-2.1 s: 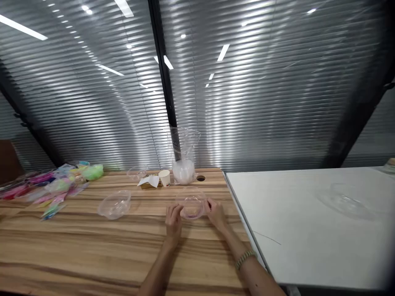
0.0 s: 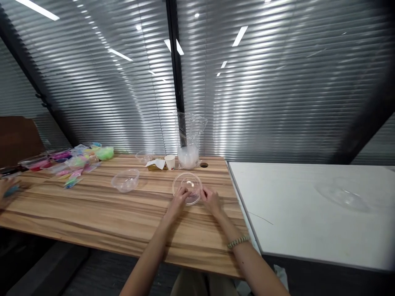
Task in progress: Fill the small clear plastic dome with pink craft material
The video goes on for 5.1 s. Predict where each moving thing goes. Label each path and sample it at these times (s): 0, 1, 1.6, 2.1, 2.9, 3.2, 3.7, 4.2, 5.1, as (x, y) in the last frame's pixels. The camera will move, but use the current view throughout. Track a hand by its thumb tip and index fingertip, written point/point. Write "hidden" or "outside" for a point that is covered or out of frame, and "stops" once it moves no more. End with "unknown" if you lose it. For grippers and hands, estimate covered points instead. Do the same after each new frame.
left hand: (188, 194)/(194, 194) (184, 191)/(189, 188) (188, 193)/(194, 189) (187, 190)/(190, 188) (186, 188)/(189, 187) (185, 188)/(189, 187) (185, 188)/(189, 187) (184, 188)/(187, 184) (185, 188)/(187, 184)

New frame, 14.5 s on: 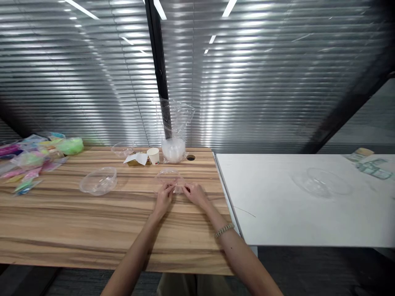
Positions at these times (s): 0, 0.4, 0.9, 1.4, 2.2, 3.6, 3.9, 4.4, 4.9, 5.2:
clear plastic bowl with pink craft material: (170, 181) (169, 181) (169, 181) (169, 181) (169, 181) (170, 183) (170, 183) (171, 185) (173, 183) (184, 172)
left hand: (173, 189)/(178, 187) (174, 189)/(179, 187) (174, 190)/(179, 188) (174, 190)/(180, 188) (175, 190)/(180, 188) (171, 187)/(174, 186) (168, 187)/(172, 184) (167, 186)/(170, 185) (164, 186)/(167, 181) (165, 186)/(167, 181)
right hand: (183, 187)/(184, 192) (183, 187)/(183, 192) (183, 187)/(183, 192) (183, 187)/(183, 192) (183, 187)/(182, 190) (183, 188)/(184, 192) (184, 188)/(185, 193) (186, 190)/(186, 194) (187, 187)/(186, 192) (193, 180)/(192, 187)

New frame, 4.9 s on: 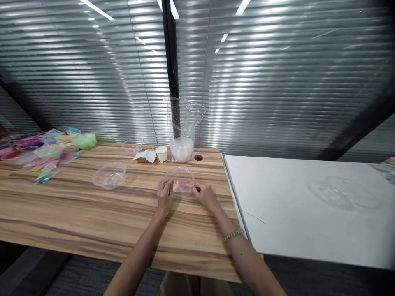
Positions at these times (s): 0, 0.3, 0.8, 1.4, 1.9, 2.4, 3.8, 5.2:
clear plastic bowl with pink craft material: (181, 181) (191, 171) (184, 176) (184, 175) (185, 175) (184, 176) (178, 185) (178, 182)
left hand: (172, 184)/(175, 179) (173, 183)/(175, 179) (175, 184)/(177, 182) (176, 185)/(179, 183) (178, 185)/(181, 184) (177, 184)/(179, 183) (182, 191)/(187, 188) (177, 187)/(179, 186)
right hand: (194, 186)/(193, 191) (201, 180)/(199, 186) (196, 182)/(195, 187) (196, 182)/(194, 187) (196, 181)/(195, 187) (196, 182)/(195, 188) (191, 189)/(190, 195) (192, 189)/(191, 194)

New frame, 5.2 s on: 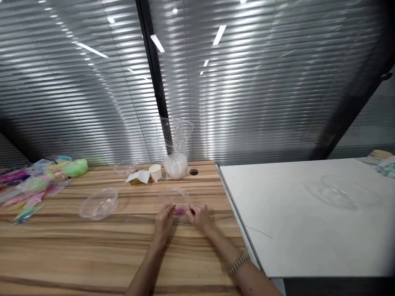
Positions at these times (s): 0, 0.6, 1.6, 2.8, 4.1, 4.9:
left hand: (173, 209)/(176, 208) (180, 213)/(183, 213) (170, 210)/(176, 206) (181, 212)/(181, 212) stops

